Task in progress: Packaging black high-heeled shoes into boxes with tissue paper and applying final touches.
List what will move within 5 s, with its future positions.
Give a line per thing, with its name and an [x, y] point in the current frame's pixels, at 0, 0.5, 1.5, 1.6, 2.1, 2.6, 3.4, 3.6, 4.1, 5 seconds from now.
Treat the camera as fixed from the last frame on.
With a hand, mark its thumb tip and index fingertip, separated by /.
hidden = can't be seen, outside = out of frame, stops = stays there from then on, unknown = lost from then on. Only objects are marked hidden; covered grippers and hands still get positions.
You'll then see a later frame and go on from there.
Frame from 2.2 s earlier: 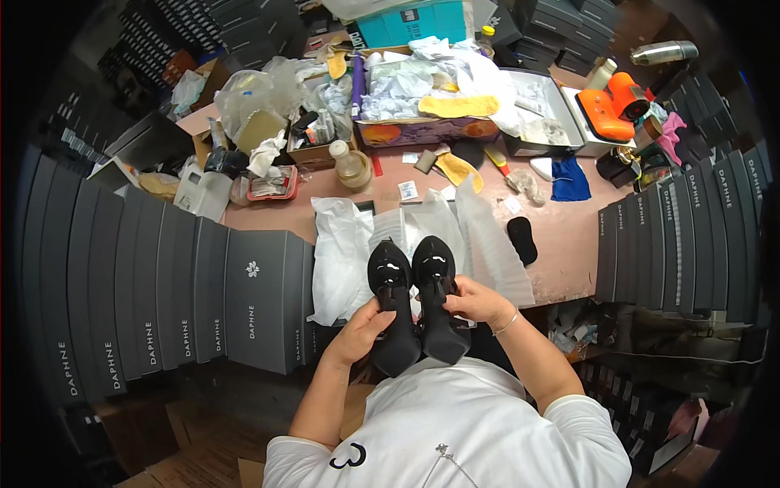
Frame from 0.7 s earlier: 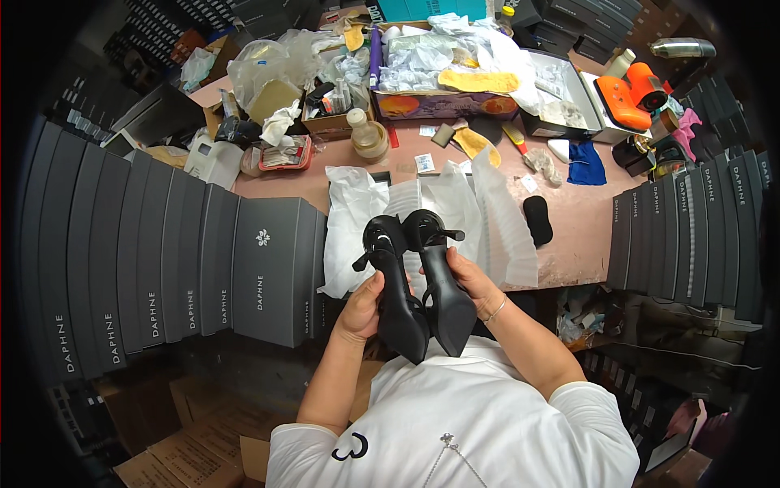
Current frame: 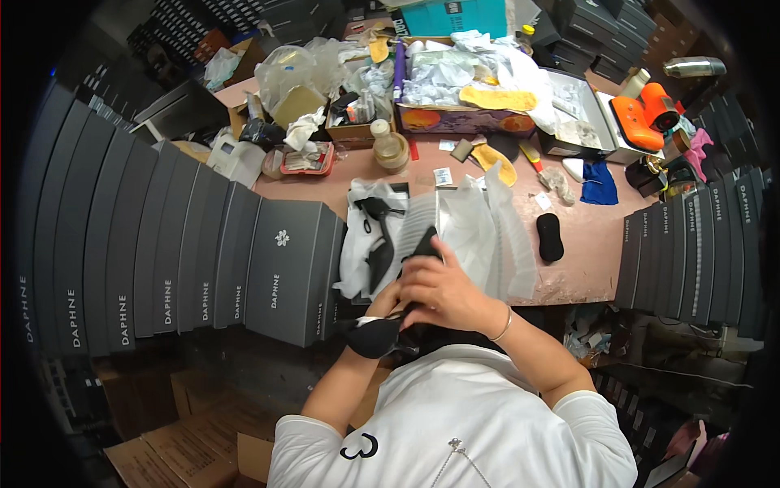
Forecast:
black high-heeled shoe: [396, 307] [388, 308] [552, 240] [568, 239] [533, 306] [561, 315] [541, 295] [527, 270] [456, 255] [360, 246]
white translucent shoe bag: [463, 226] [463, 226] [502, 156] [498, 186] [502, 190] [521, 178] [530, 218] [515, 227] [455, 253] [359, 227]
left hand: [414, 295]/[423, 275] [377, 271]/[385, 265] [498, 207]/[488, 204] [478, 244]/[466, 238] [471, 221]/[465, 221] [514, 224]/[514, 215] [502, 262]/[506, 248] [511, 317]/[523, 301] [449, 314]/[450, 306] [355, 262]/[343, 246]
right hand: [409, 325]/[404, 293] [434, 341]/[427, 290] [566, 267]/[544, 248] [586, 271]/[561, 246] [568, 331]/[533, 314] [605, 348]/[556, 326] [579, 307]/[552, 293] [546, 291]/[520, 266] [446, 265]/[449, 244] [478, 294]/[446, 292]

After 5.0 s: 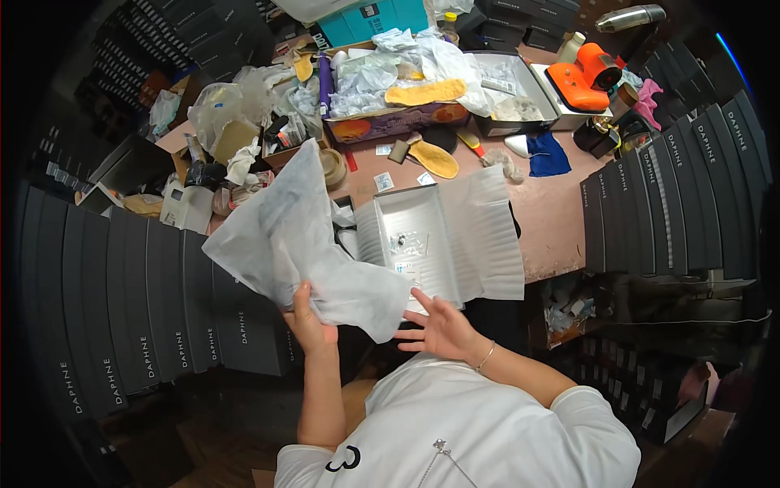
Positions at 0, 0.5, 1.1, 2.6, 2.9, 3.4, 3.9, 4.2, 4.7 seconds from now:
black high-heeled shoe: [340, 261] [340, 261] [340, 261] [418, 237] [421, 245] [429, 285] [445, 260] [427, 253] [404, 277]
black high-heeled shoe: [305, 268] [396, 260] [417, 263] hidden hidden hidden hidden hidden hidden
white translucent shoe bag: [302, 250] [398, 260] [421, 265] hidden hidden hidden hidden hidden hidden
white translucent shoe bag: [345, 226] [345, 226] [345, 226] [331, 254] [289, 227] [335, 252] stops
white ribbed foam wrapping sheet: [457, 242] [457, 242] [425, 258] [450, 239] stops
black oval sponge pad: [516, 226] [516, 226] [516, 226] [516, 226] [516, 226] [516, 226] [499, 219] [509, 209] [414, 294]
left hand: [306, 284]/[295, 270] [382, 330]/[389, 333] [426, 333]/[428, 323] [323, 213]/[324, 220] [239, 208]/[228, 221] [405, 315]/[413, 243] [455, 277]/[445, 235] [436, 273]/[415, 218] [401, 310]/[389, 256]
right hand: [433, 292]/[405, 295] [406, 292]/[406, 272] [424, 225]/[423, 212] [472, 227]/[436, 231] [486, 238]/[445, 235] [465, 264]/[433, 266] [496, 223]/[508, 206] [509, 211]/[511, 196] [426, 314]/[417, 301]

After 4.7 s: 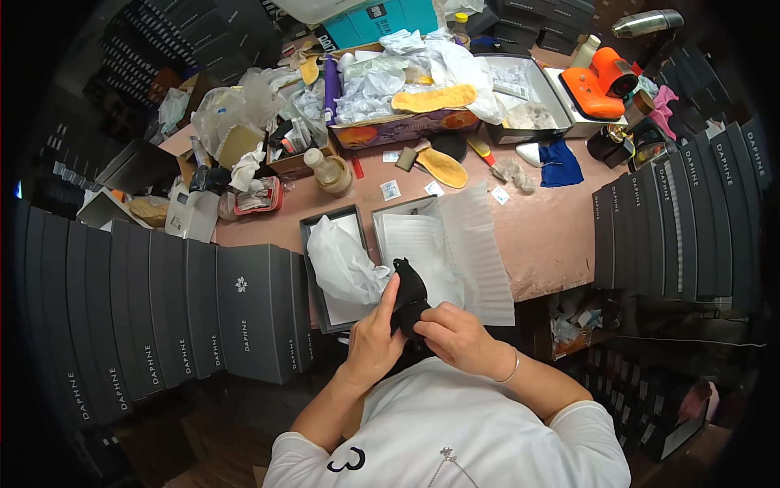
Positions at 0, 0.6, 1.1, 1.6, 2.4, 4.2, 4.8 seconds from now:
black high-heeled shoe: [407, 295] [426, 281] [460, 258] [395, 253] [338, 261] [374, 338] [377, 337]
black oval sponge pad: [414, 320] [497, 237] [509, 238] hidden hidden hidden hidden
small stained whitish rag: [513, 174] [513, 174] [500, 173] [513, 161] [313, 163] [379, 323] [379, 330]
left hand: [403, 329]/[392, 275] [429, 305]/[410, 251] [467, 256]/[452, 219] [401, 273]/[373, 225] [349, 285]/[323, 246] [368, 363]/[362, 309] [373, 364]/[360, 312]
right hand: [427, 336]/[418, 324] [494, 242]/[499, 231] [500, 180]/[500, 174] [516, 155]/[521, 159] [321, 155]/[320, 150] [386, 346]/[378, 337] [388, 356]/[375, 342]

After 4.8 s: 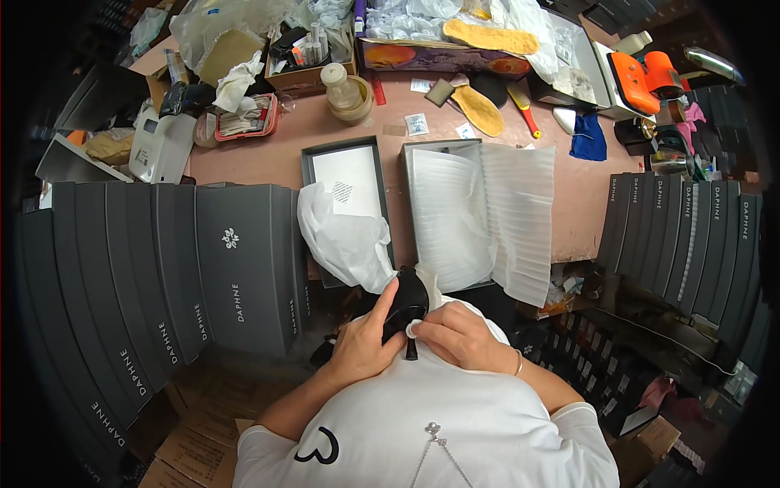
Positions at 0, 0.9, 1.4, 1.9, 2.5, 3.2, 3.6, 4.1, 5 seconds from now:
black high-heeled shoe: [408, 305] [411, 315] [414, 317] [417, 319] [417, 322] [414, 295] [404, 277] [387, 283] [441, 213]
small stained whitish rag: [425, 305] [426, 303] [434, 308] [439, 308] [432, 313] [416, 307] [446, 236] [488, 188] [575, 130]
left hand: [402, 336]/[391, 276] [404, 343]/[399, 282] [405, 347]/[402, 288] [408, 349]/[406, 289] [411, 351]/[409, 293] [406, 329]/[398, 266] [400, 309]/[384, 245] [407, 284]/[385, 220] [458, 206]/[432, 156]
right hand: [427, 332]/[419, 319] [436, 335]/[424, 324] [440, 344]/[428, 332] [447, 344]/[435, 332] [443, 335]/[430, 326] [438, 316]/[425, 308] [446, 279]/[436, 272] [530, 170]/[533, 152] [534, 194]/[542, 168]

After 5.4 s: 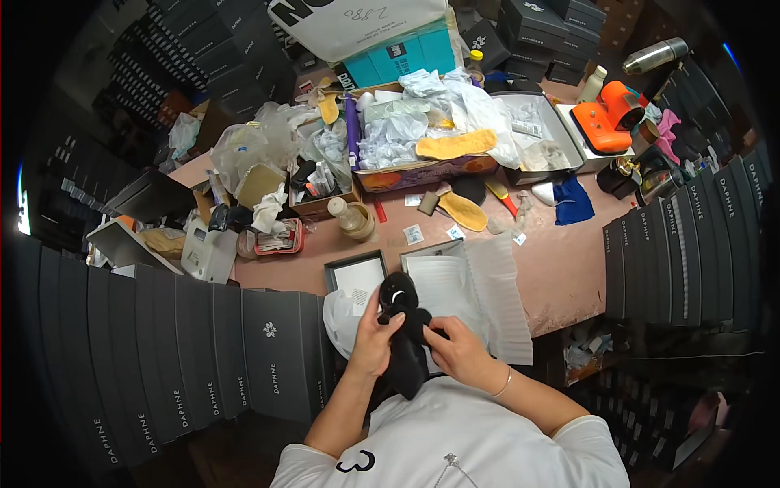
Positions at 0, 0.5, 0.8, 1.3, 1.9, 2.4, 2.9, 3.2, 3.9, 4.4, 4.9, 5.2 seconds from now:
black high-heeled shoe: [403, 333] [393, 342] [390, 329] [396, 326] [404, 316] [428, 305] [450, 278] [440, 282] [431, 314] [442, 320] [446, 309] [437, 312]
black oval sponge pad: [419, 326] [389, 334] [395, 324] [404, 307] [500, 236] [528, 232] [528, 232] [528, 232] [528, 232] [528, 232] [528, 232] [529, 239]
small stained whitish rag: [523, 210] [523, 210] [523, 210] [523, 210] [523, 210] [517, 208] [510, 209] [487, 185] [448, 280] [466, 256] [514, 199] [509, 208]
left hand: [409, 320]/[393, 284] [400, 341]/[378, 293] [394, 346]/[378, 292] [401, 336]/[377, 290] [416, 317]/[380, 277] [438, 307]/[404, 271] [461, 286]/[429, 249] [452, 291]/[416, 253] [436, 327]/[413, 279] [454, 320]/[425, 277] [448, 307]/[429, 267] [438, 301]/[425, 268]
right hand: [439, 342]/[425, 319] [430, 319]/[406, 304] [421, 334]/[397, 327] [431, 324]/[408, 311] [504, 236]/[509, 215] [507, 234]/[511, 230] [519, 198]/[519, 195] [476, 264]/[473, 250] [450, 301]/[445, 291] [461, 278]/[460, 270] [524, 195]/[532, 180] [520, 258]/[520, 243]

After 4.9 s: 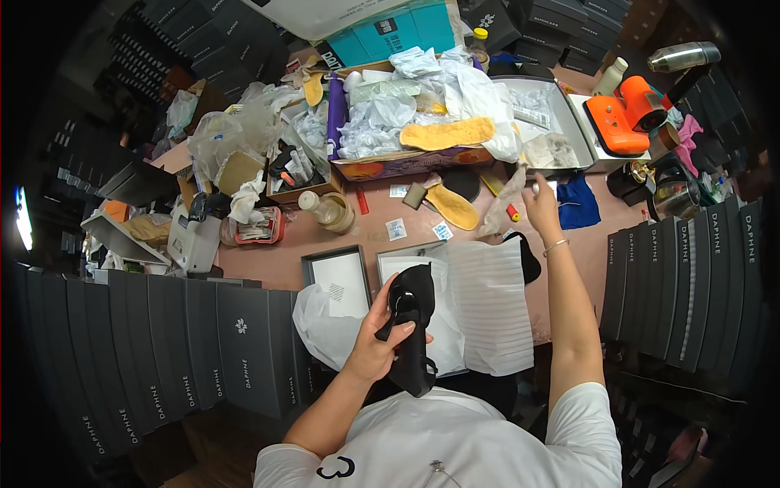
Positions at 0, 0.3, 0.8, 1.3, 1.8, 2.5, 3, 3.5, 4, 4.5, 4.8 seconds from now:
black high-heeled shoe: [411, 327] [403, 328] [406, 322] [415, 307] [406, 325] [393, 340] [400, 341] [414, 307] [438, 277] [411, 337] [395, 346]
black oval sponge pad: [526, 257] [522, 250] [526, 244] [476, 180] [399, 276] [440, 330] [423, 314] [522, 240] [533, 249] stops
small stained whitish rag: [503, 203] [497, 213] [497, 213] [497, 213] [497, 213] [497, 213] [497, 213] [497, 213] [503, 212] [401, 316] [363, 351]
left hand: [412, 327]/[398, 277] [402, 319]/[396, 276] [406, 312]/[396, 271] [417, 296]/[405, 263] [405, 302]/[385, 267] [392, 335]/[378, 290] [407, 340]/[381, 290] [417, 308]/[400, 259] [439, 279]/[423, 237] [411, 330]/[389, 284] [397, 346]/[374, 298]
right hand: [521, 193]/[531, 176] [512, 260]/[514, 244] [523, 235]/[530, 216] [474, 192]/[471, 177] [410, 299]/[396, 279] [445, 334]/[444, 316] [427, 338]/[419, 318] [522, 233]/[525, 229] [512, 191]/[514, 192] [428, 324]/[429, 313] [401, 349]/[396, 332]

